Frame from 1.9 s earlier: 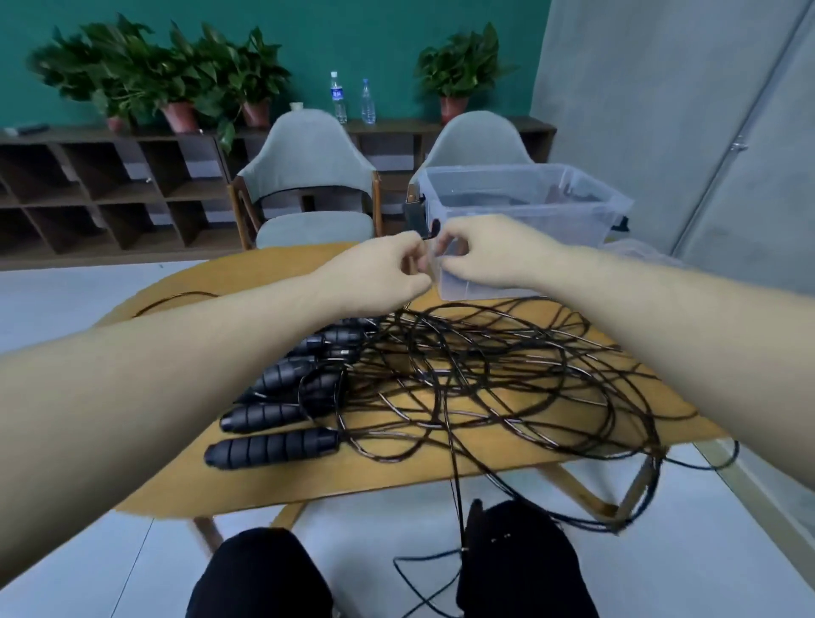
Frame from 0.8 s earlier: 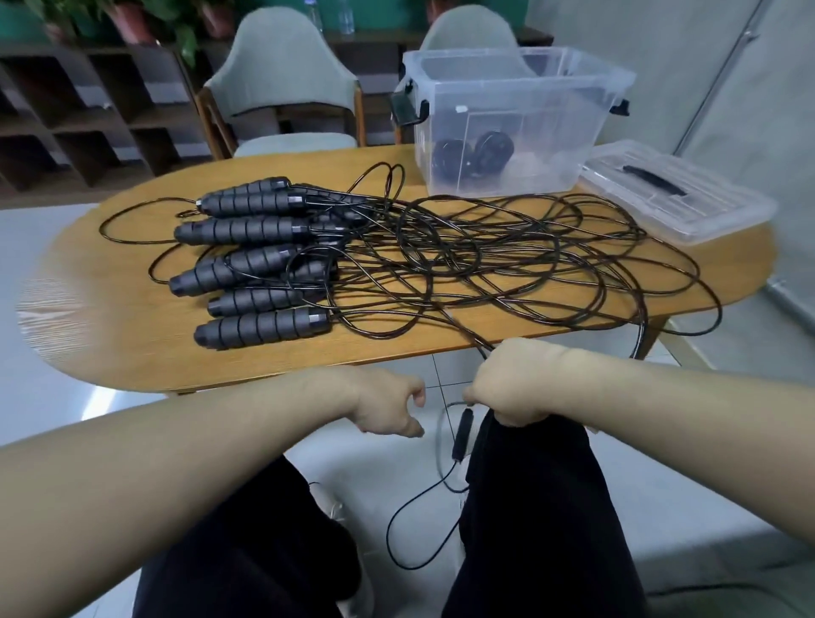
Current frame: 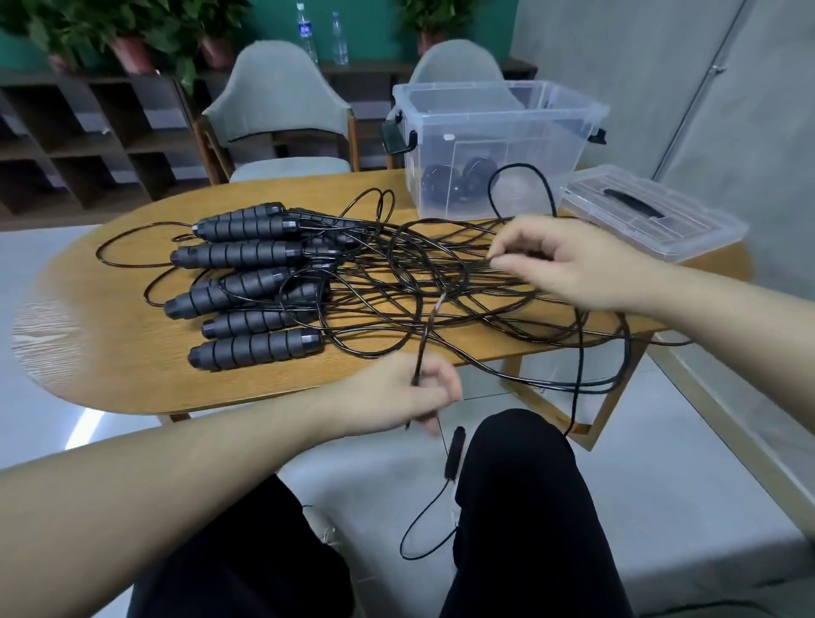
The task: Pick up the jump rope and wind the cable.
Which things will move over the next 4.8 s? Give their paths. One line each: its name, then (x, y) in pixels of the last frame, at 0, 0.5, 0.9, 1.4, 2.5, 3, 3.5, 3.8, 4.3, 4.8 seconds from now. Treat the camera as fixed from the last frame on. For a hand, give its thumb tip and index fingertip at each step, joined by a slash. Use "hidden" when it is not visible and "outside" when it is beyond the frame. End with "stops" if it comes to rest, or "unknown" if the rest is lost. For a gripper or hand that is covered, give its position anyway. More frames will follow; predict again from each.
black jump rope with foam handles: (436, 312) (524, 230) (490, 221) (480, 129) (463, 180) (482, 168) (448, 208) (456, 173) (548, 78) (467, 171)
left hand: (453, 396)/(460, 396) (457, 300)/(422, 279) (505, 275)/(518, 327) (402, 121)/(389, 129) (460, 264)/(463, 312) (398, 24)/(418, 92) (436, 26)/(467, 85) (358, 69)/(382, 139) (440, 424)/(427, 440) (330, 246)/(308, 288)
right hand: (494, 262)/(489, 262) (496, 91)/(487, 107) (450, 74)/(469, 81) (500, 67)/(486, 128) (512, 29)/(541, 47) (449, 191)/(432, 192) (391, 178)/(383, 163) (437, 106)/(415, 108) outside (603, 121)/(593, 112)

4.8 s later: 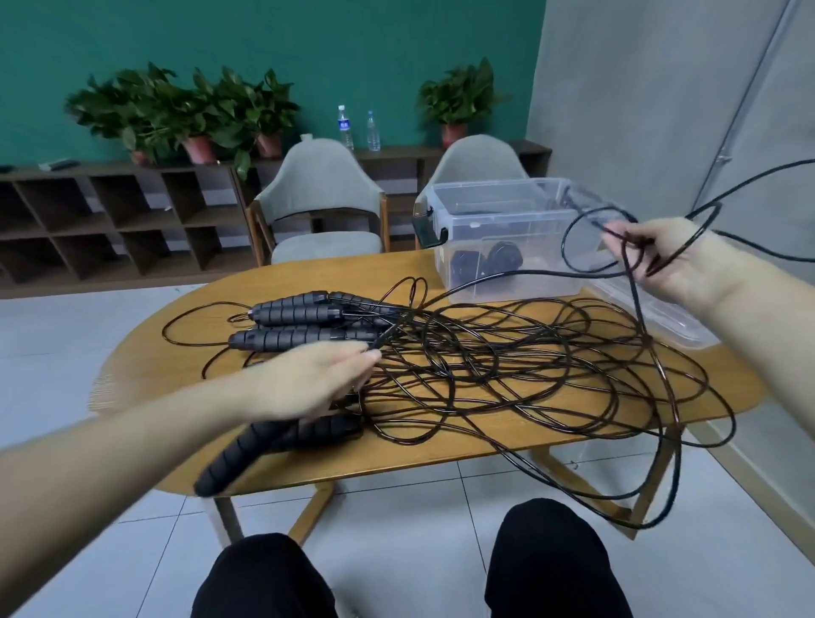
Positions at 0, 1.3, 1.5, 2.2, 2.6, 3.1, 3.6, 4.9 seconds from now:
black jump rope with foam handles: (497, 278) (401, 407) (349, 420) (395, 333) (356, 377) (388, 362) (394, 357) (365, 271)
left hand: (379, 349)/(357, 384) (351, 432)/(361, 391) (338, 440)/(353, 399) (400, 364)/(401, 311) (418, 361)/(423, 294) (418, 357)/(428, 323) (414, 371)/(420, 362) (378, 290)/(390, 272)
right hand: (618, 231)/(608, 226) (563, 312)/(593, 323) (559, 313)/(601, 342) (388, 351)/(389, 309) (410, 299)/(413, 313) (458, 255)/(464, 277) (448, 254)/(456, 270) (418, 349)/(433, 373)

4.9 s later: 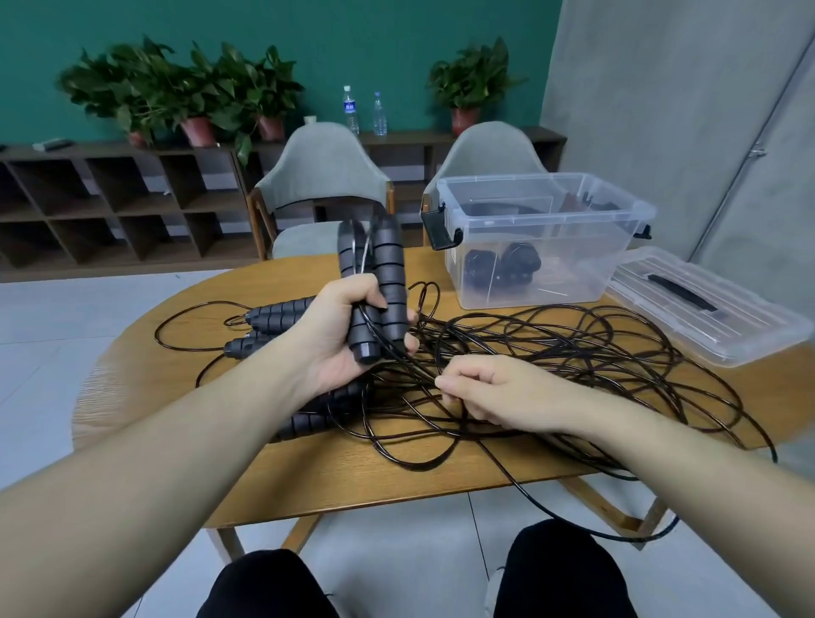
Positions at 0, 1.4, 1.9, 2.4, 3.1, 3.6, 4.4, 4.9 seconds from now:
black jump rope with foam handles: (376, 287) (378, 308) (391, 334) (405, 364) (391, 343) (372, 339) (346, 334) (311, 247)
left hand: (390, 310)/(402, 286) (393, 342)/(400, 335) unknown

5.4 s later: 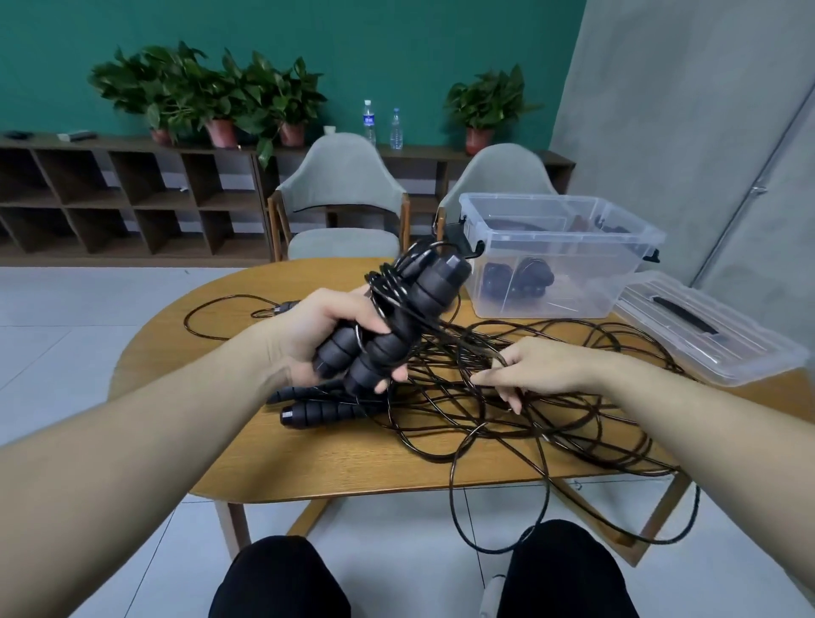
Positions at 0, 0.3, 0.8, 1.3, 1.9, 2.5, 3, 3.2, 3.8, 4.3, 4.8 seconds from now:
black jump rope with foam handles: (395, 316) (395, 420) (383, 388) (393, 301) (387, 282) (405, 275) (433, 289) (440, 287) (446, 413) (426, 331) (423, 337)
left hand: (394, 339)/(424, 317) (372, 431)/(422, 423) (353, 394)/(380, 361) (385, 320)/(391, 270) (382, 305)/(368, 266) (394, 295)/(391, 250) (442, 308)/(421, 262) (461, 322)/(447, 299) (419, 438)/(465, 385) (437, 360)/(414, 310) (442, 359)/(437, 324)
right hand: (468, 371)/(503, 403) (487, 373)/(525, 380) (465, 332)/(509, 333) (463, 370)/(471, 343) (505, 366)/(496, 346) (478, 299)/(490, 282) (442, 318)/(439, 349) (451, 332)/(460, 370) (454, 367)/(481, 369) (448, 309)/(454, 339) (458, 352)/(458, 388)

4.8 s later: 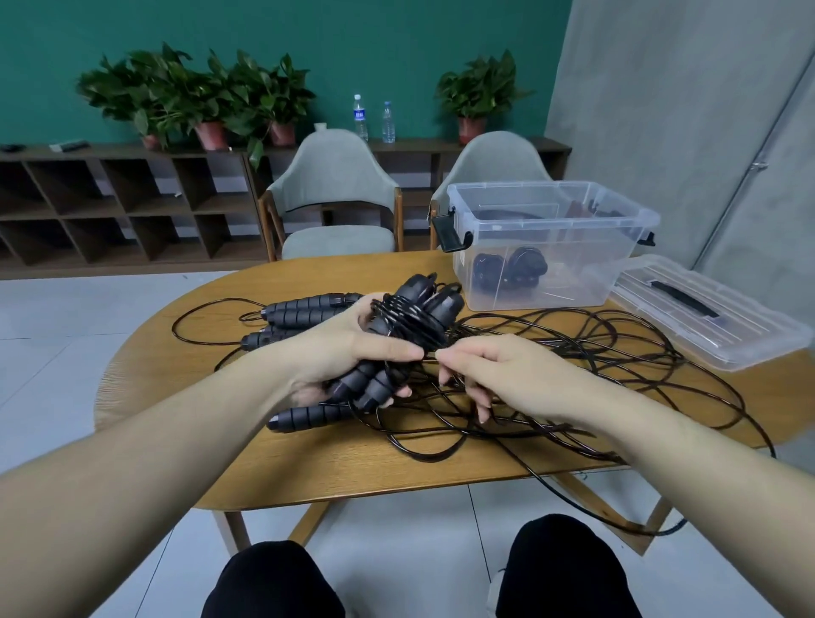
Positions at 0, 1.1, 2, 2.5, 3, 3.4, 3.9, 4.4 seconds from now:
black jump rope with foam handles: (401, 335) (407, 342) (429, 345) (446, 375) (459, 389) (457, 412) (453, 417) (434, 342)
left hand: (421, 357)/(418, 321) (426, 332)/(408, 321) (451, 340)/(434, 327) (476, 387)/(464, 365) (478, 411)/(465, 379) (469, 442)/(467, 401) (450, 450)/(457, 398) (459, 363)/(427, 331)
right hand: (437, 349)/(439, 386) (480, 342)/(475, 345) (469, 324)/(489, 301) (491, 351)/(525, 366) (491, 387)/(513, 345) (492, 423)/(508, 369) (488, 432)/(500, 415) (448, 347)/(466, 361)

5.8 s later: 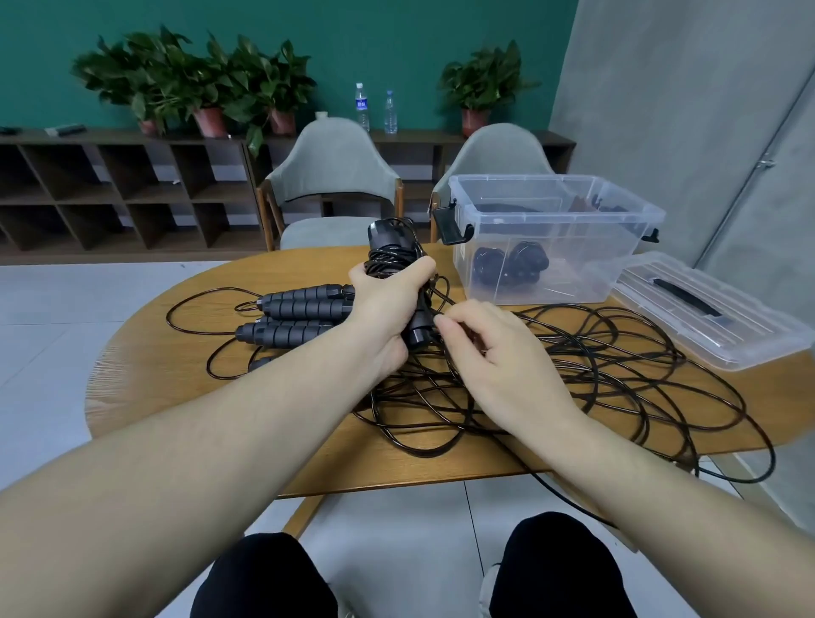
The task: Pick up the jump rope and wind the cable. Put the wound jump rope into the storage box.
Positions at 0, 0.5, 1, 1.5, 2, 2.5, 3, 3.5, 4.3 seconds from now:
black jump rope with foam handles: (399, 270) (431, 265) (484, 238) (524, 194) (552, 167) (563, 216) (557, 263) (563, 267) (563, 267)
left hand: (435, 272)/(389, 266) (470, 257)/(416, 243) (466, 230)/(472, 198) (514, 180)/(498, 168) (522, 160)/(526, 146) (534, 199)/(537, 206) (533, 208)/(537, 214) (536, 199)/(535, 203) (390, 315)/(388, 297)
right hand: (441, 322)/(441, 341) (453, 245)/(463, 224) (509, 208)/(496, 206) (518, 168)/(529, 163) (551, 167)/(554, 152) (570, 221)/(565, 228) (576, 248)/(580, 252) (542, 202)/(540, 195) (422, 308)/(405, 283)

